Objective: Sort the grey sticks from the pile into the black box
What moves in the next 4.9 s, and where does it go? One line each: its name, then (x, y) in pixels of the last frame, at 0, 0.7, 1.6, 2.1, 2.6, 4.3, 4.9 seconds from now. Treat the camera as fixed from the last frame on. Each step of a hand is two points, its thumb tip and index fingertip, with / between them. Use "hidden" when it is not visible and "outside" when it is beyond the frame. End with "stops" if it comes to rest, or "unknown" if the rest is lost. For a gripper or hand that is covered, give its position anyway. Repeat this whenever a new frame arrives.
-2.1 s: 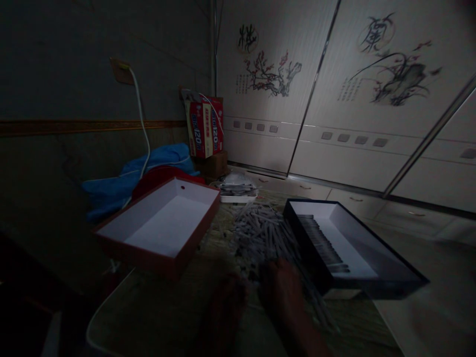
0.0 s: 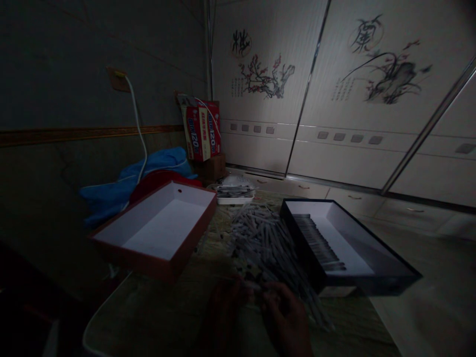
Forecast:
right hand: (266, 293)/(264, 289) (265, 294)/(262, 291) (266, 304)/(262, 293) (265, 307)/(260, 298) (264, 309)/(260, 299) (266, 305)/(262, 298) (263, 309)/(264, 295)

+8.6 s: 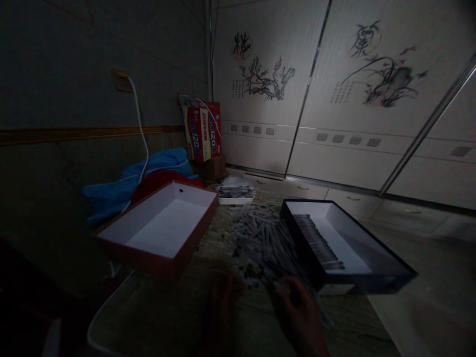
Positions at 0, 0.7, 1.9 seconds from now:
left hand: (235, 276)/(233, 276) (233, 274)/(234, 280) (243, 283)/(248, 277)

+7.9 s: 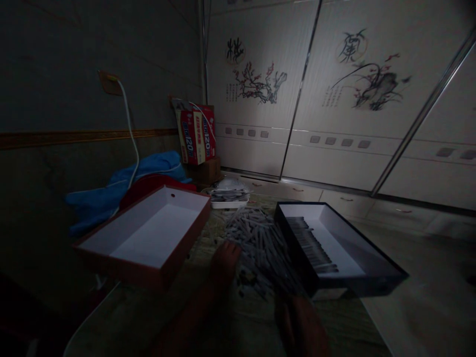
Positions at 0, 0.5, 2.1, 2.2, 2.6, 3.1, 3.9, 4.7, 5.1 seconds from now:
grey stick: (275, 284) (273, 290) (257, 308) (256, 304) (236, 295) (245, 298) stops
left hand: (237, 257)/(242, 255) (234, 256)/(239, 257) (242, 312)/(241, 311) (232, 312)/(232, 306) (223, 300)/(221, 294) (229, 297)/(226, 291) (233, 293)/(232, 294) stops
right hand: (284, 308)/(280, 300) (285, 316)/(278, 298) (279, 307)/(270, 291) unknown

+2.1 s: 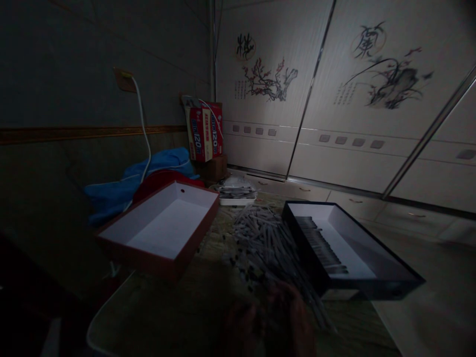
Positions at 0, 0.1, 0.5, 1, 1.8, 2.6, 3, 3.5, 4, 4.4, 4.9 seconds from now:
grey stick: (266, 301) (264, 298) (245, 288) (254, 292) stops
left hand: (251, 305)/(249, 303) (241, 304)/(241, 298) (232, 293)/(231, 287) (238, 290)/(235, 284) (242, 286)/(241, 287) (242, 286)/(243, 291) stops

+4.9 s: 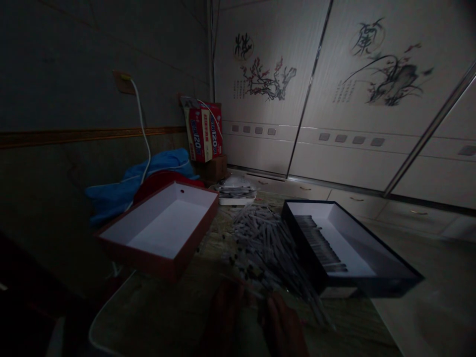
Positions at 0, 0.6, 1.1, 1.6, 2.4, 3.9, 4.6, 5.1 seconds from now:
grey stick: (254, 292) (253, 294) (268, 287) (271, 285) (257, 293) (279, 273) (307, 224) hidden
left hand: (243, 286)/(244, 288) (248, 291)/(247, 291) (223, 269)/(228, 263) (220, 266)/(225, 256) (241, 275)/(240, 278) (240, 275)/(241, 268) (240, 276)/(238, 273) (241, 272)/(242, 275)
right hand: (270, 307)/(262, 308) (266, 307)/(262, 296) (278, 300)/(274, 291) (276, 302)/(274, 294) (267, 315)/(262, 301) (298, 289)/(291, 282) (311, 231)/(311, 228) (313, 228)/(314, 223)

